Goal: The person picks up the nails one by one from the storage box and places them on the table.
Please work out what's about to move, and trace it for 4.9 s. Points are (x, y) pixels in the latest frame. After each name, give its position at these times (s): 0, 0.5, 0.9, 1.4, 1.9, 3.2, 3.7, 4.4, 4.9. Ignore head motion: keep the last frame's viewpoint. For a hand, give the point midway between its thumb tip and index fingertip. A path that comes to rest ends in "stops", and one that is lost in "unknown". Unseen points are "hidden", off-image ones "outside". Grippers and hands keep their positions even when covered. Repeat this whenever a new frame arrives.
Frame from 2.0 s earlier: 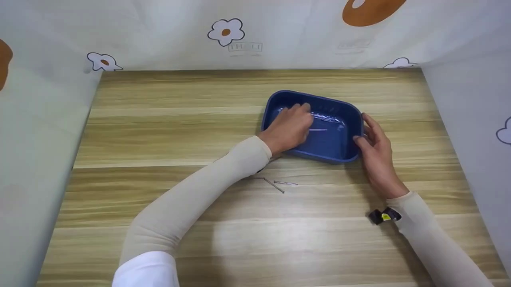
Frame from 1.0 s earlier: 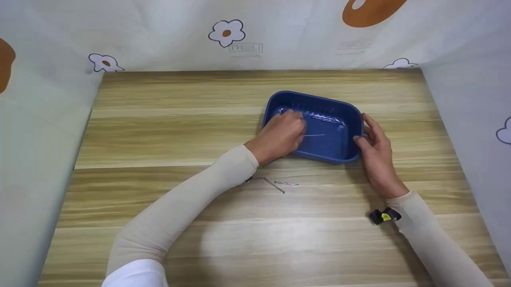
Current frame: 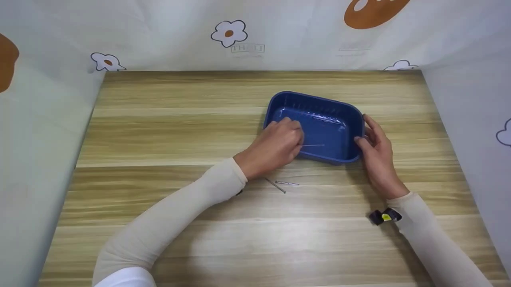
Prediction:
silver metal nail: (312, 145) (312, 155) (307, 162) (306, 177) (305, 188) (301, 205) stops
left hand: (296, 147) (295, 156) (292, 164) (289, 178) (290, 187) (284, 197) (296, 193) (305, 169) (310, 159)

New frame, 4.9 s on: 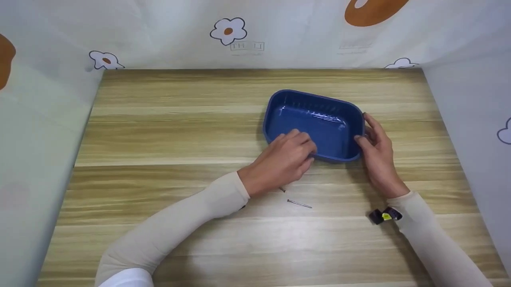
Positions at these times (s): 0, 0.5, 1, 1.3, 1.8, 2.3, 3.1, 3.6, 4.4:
left hand: (310, 158) (314, 147) (315, 137) (314, 133) (313, 131) (313, 132) (316, 127) (316, 124) (305, 125)

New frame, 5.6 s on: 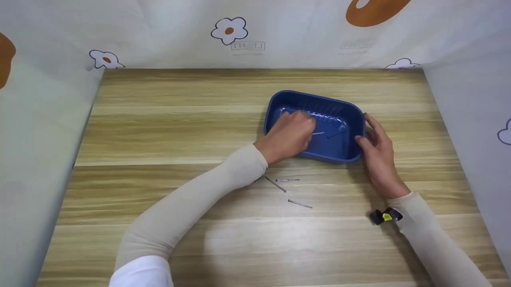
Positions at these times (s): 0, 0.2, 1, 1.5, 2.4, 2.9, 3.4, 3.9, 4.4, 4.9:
silver metal nail: (315, 133) (315, 137) (310, 154) (302, 169) (287, 185) (284, 189) (280, 191) (279, 192) (277, 194) (276, 195)
left hand: (303, 135) (302, 139) (297, 155) (289, 168) (275, 187) (272, 190) (270, 192) (269, 192) (265, 193) (264, 193)

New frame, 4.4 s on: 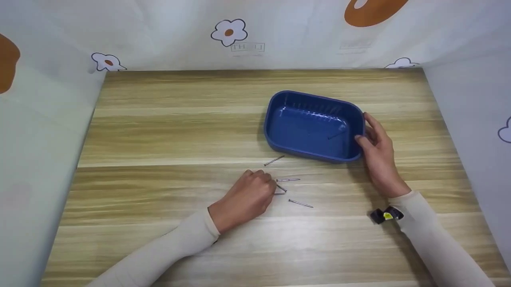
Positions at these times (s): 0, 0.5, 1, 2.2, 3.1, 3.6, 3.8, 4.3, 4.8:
left hand: (266, 193) (264, 193) (269, 191) (295, 169) (310, 156) (311, 147) (311, 145) (312, 141) (317, 140)

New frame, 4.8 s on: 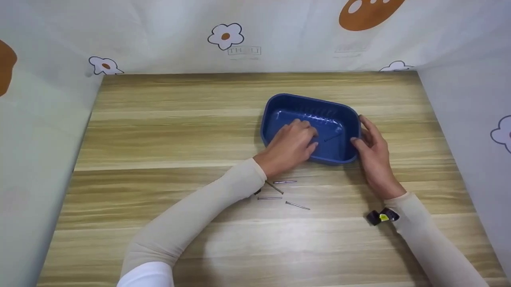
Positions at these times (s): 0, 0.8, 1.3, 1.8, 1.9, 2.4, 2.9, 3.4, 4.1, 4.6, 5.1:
left hand: (313, 142) (317, 141) (316, 143) (318, 142) (319, 142) (318, 141) (322, 139) (323, 141) (328, 139) (325, 141) (322, 140)

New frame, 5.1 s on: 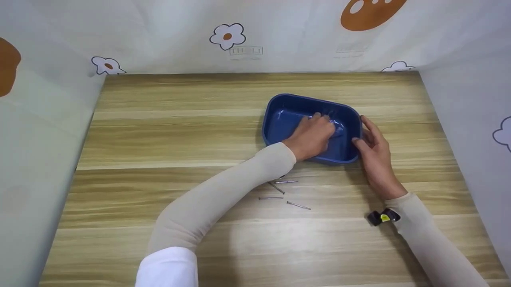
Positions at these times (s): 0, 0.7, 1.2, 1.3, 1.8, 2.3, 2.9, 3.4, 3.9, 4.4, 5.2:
silver metal nail: hidden (336, 141) (337, 144) (337, 145) (336, 149) (332, 156) (330, 164) (326, 166) (319, 171) (314, 175) (306, 183)
left hand: (323, 140) (322, 143) (323, 147) (322, 148) (321, 151) (318, 156) (316, 163) (312, 166) (303, 171) (298, 176) (289, 184)

